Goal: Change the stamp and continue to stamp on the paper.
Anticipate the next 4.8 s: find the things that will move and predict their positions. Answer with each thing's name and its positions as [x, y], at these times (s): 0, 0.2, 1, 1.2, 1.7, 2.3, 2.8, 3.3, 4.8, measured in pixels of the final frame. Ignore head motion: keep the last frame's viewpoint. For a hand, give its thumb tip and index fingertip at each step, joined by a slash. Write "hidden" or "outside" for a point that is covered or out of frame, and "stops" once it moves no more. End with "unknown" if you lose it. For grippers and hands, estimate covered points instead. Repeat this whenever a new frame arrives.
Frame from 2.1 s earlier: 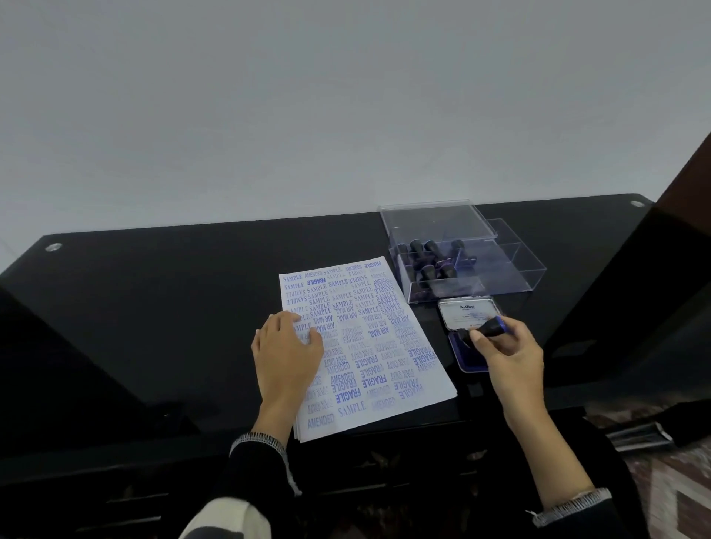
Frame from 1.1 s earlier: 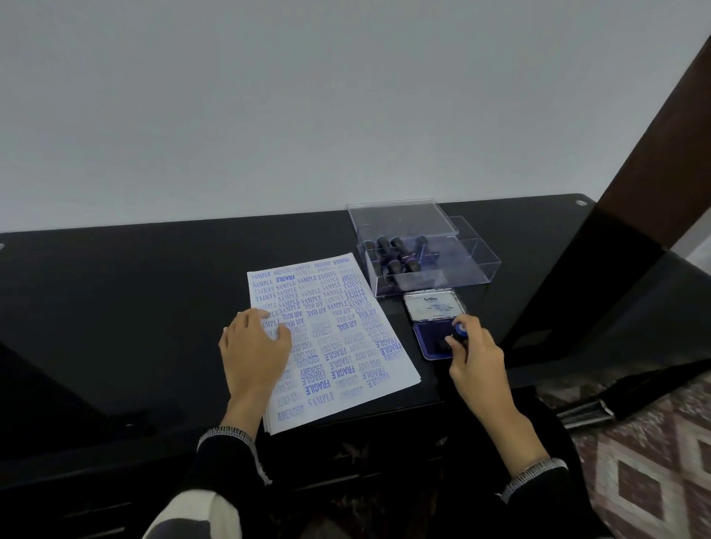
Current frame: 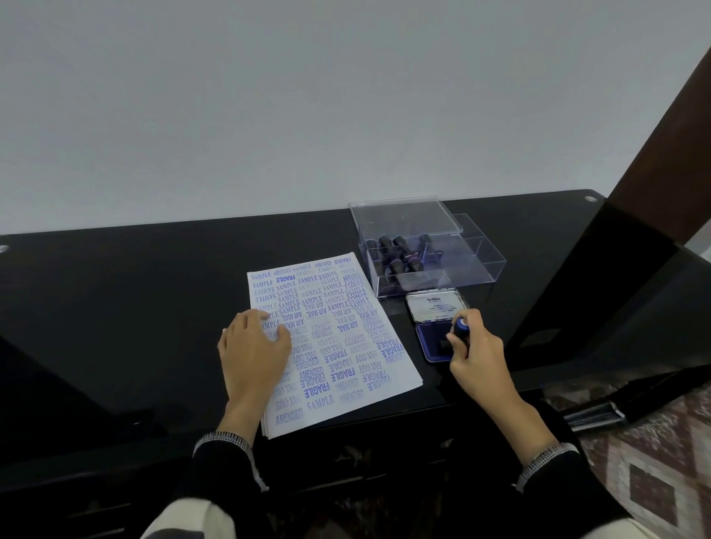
black rubber stamp with blue cap: [459, 330] [455, 331] [453, 331] [454, 330] [456, 330] [404, 334] [405, 350] [403, 352] [401, 354]
right hand: [454, 339]/[454, 328] [452, 344]/[452, 330] [450, 347]/[451, 330] [450, 345]/[451, 329] [451, 344]/[451, 329] [397, 334]/[399, 311] [396, 354]/[396, 336] [397, 357]/[394, 339] [396, 361]/[394, 353]

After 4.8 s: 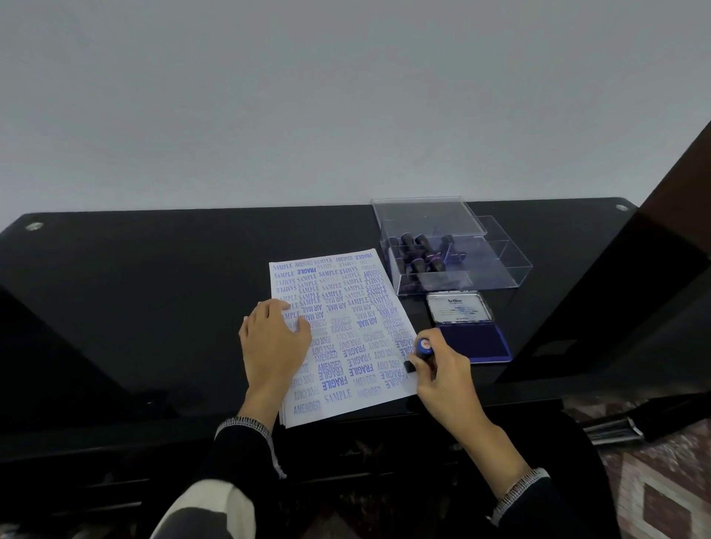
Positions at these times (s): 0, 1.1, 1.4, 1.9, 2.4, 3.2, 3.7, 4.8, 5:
black rubber stamp with blue cap: [421, 353] [468, 315] [460, 322] [451, 326] stops
right hand: [416, 360]/[415, 352] [468, 317]/[462, 313] [469, 334]/[458, 323] [459, 345]/[450, 330] [458, 337]/[448, 329] [462, 339]/[449, 328] [457, 336]/[448, 328] [459, 347]/[447, 332] [463, 344]/[450, 331]

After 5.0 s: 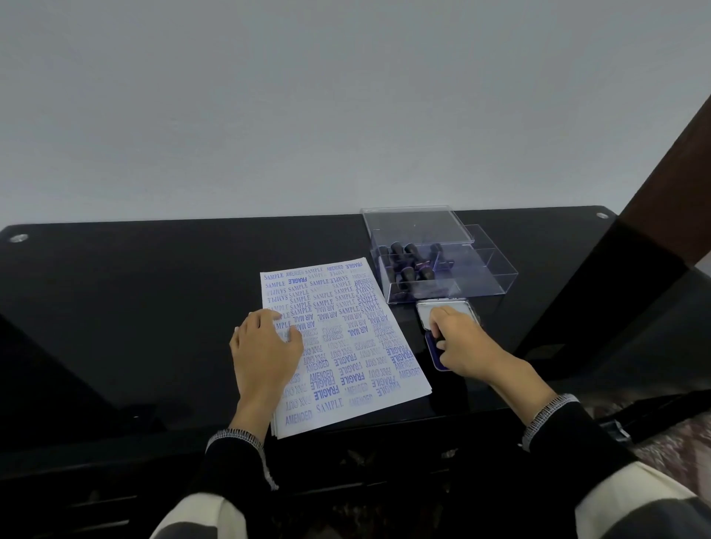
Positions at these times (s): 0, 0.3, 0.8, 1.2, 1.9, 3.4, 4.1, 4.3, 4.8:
black rubber stamp with blue cap: [438, 338] [438, 338] [419, 336] [424, 349] [419, 367] stops
left hand: [292, 328]/[278, 317] [292, 327]/[279, 316] [292, 326]/[278, 316] [293, 326]/[279, 316] [292, 326]/[279, 316] [390, 392]/[385, 348] [387, 402]/[382, 352] stops
right hand: [452, 351]/[439, 338] [452, 353]/[438, 339] [418, 341]/[418, 329] [409, 347]/[414, 354] [404, 366]/[422, 377] stops

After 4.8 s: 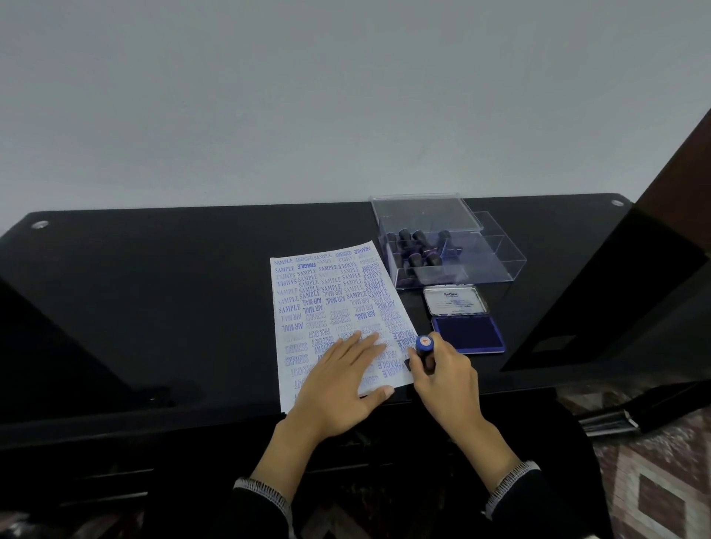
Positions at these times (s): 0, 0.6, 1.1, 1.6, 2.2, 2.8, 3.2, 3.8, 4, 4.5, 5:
black rubber stamp with blue cap: [422, 351] [476, 324] [470, 328] [437, 351] [471, 324] [468, 325] [468, 325] [505, 320] [494, 322] [486, 324] [480, 324]
right hand: [409, 348]/[423, 357] [462, 314]/[462, 329] [455, 317]/[456, 332] [422, 343]/[437, 363] [460, 320]/[469, 324] [457, 327]/[464, 327] [459, 326]/[464, 325] [488, 314]/[493, 318] [481, 318]/[486, 324] [475, 326]/[480, 324] [473, 327]/[477, 325]

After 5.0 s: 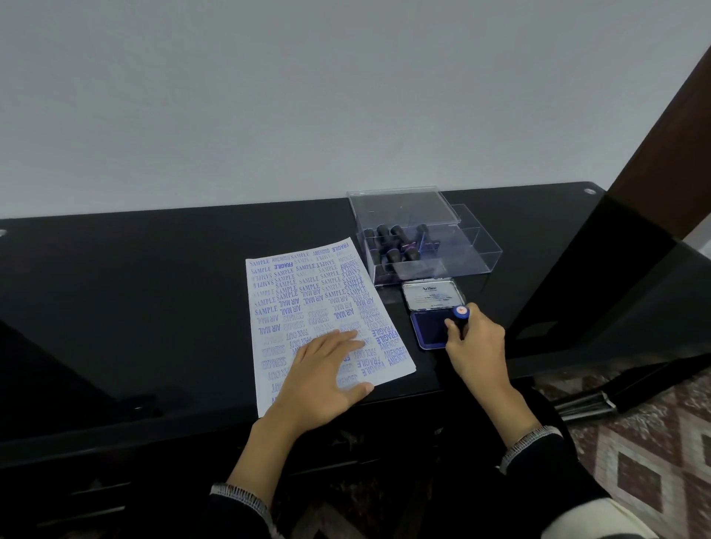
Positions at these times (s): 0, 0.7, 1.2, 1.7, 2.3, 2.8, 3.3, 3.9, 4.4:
black rubber stamp with blue cap: [458, 318] [450, 318] [416, 352] [411, 354] [407, 355] stops
left hand: [371, 380]/[366, 336] [370, 371]/[366, 336] [370, 371]/[365, 335] [376, 363]/[364, 337] [385, 361]/[362, 339] [385, 360]/[363, 340] [266, 327]/[263, 308] [273, 326]/[261, 310] [272, 327]/[261, 311]
right hand: [451, 321]/[455, 319] [433, 316]/[441, 324] [398, 347]/[408, 362] [393, 351]/[402, 356] [392, 353]/[402, 361] [392, 356]/[401, 363] [390, 355]/[400, 360] [391, 355]/[404, 365] [390, 356]/[402, 366]

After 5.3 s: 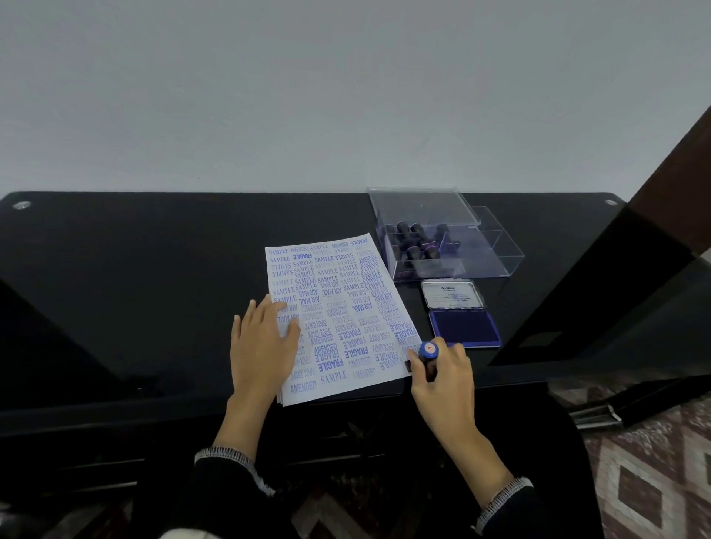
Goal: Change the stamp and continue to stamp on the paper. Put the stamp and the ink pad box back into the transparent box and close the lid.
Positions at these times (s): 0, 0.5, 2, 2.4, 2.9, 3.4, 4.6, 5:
black rubber stamp with blue cap: [427, 356] [425, 354] [426, 352] [474, 313] [424, 316] [485, 248] [472, 226] [472, 230]
left hand: [293, 317]/[281, 300] [292, 317]/[282, 300] [293, 317]/[283, 302] [294, 318]/[283, 304] [314, 310]/[307, 294] [378, 293]/[377, 277] [378, 295]/[375, 287] [348, 295]/[346, 287]
right hand: [408, 353]/[422, 364] [410, 351]/[420, 360] [406, 352]/[421, 362] [456, 301]/[456, 315] [417, 316]/[414, 319] [475, 250]/[479, 249] [472, 218]/[465, 214] [442, 294]/[433, 286]

